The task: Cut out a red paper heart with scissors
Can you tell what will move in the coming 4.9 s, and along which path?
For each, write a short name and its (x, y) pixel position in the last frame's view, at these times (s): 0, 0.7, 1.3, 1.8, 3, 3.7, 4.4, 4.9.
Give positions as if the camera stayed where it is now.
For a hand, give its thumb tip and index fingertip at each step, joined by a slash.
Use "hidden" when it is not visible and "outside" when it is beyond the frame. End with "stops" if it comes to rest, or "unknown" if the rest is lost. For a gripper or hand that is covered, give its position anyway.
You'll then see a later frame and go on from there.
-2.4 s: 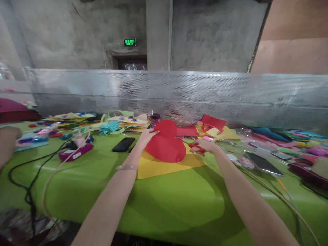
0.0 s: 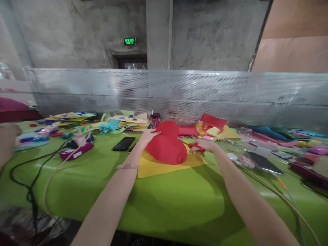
red paper heart: (167, 145) (167, 145) (167, 145) (167, 145) (161, 123) (165, 121) (173, 128) (171, 129)
red-handled scissors: (194, 147) (194, 146) (194, 147) (194, 147) (200, 136) (198, 133) (200, 132) (200, 135)
left hand: (162, 131)/(162, 132) (162, 131)/(162, 132) (162, 132)/(162, 132) (162, 132)/(162, 132) (149, 121)/(149, 122) (153, 120)/(153, 120) (165, 129)/(164, 129) (162, 128)/(161, 127)
right hand: (190, 152)/(196, 153) (190, 152)/(195, 153) (190, 152)/(195, 153) (190, 152)/(195, 153) (191, 135)/(195, 140) (190, 129)/(192, 132) (192, 129)/(195, 133) (195, 137)/(199, 140)

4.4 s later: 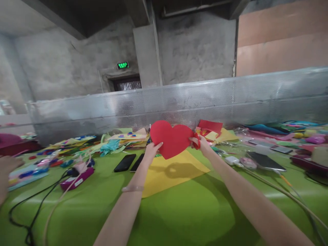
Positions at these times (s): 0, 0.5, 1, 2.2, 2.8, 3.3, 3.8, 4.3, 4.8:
red paper heart: (171, 139) (169, 140) (169, 140) (168, 140) (167, 139) (160, 133) (163, 133) (167, 134) (168, 134)
left hand: (163, 142)/(163, 141) (160, 141)/(159, 140) (160, 141)/(159, 140) (158, 140)/(157, 139) (158, 140)/(157, 139) (154, 137)/(153, 136) (158, 137)/(157, 137) (161, 137)/(161, 137) (162, 137)/(161, 137)
right hand: (189, 138)/(192, 141) (193, 145)/(197, 148) (192, 146)/(194, 148) (192, 148)/(194, 149) (191, 146)/(195, 147) (190, 144)/(196, 145) (191, 141)/(194, 143) (188, 141)/(191, 144) (186, 142)/(188, 146)

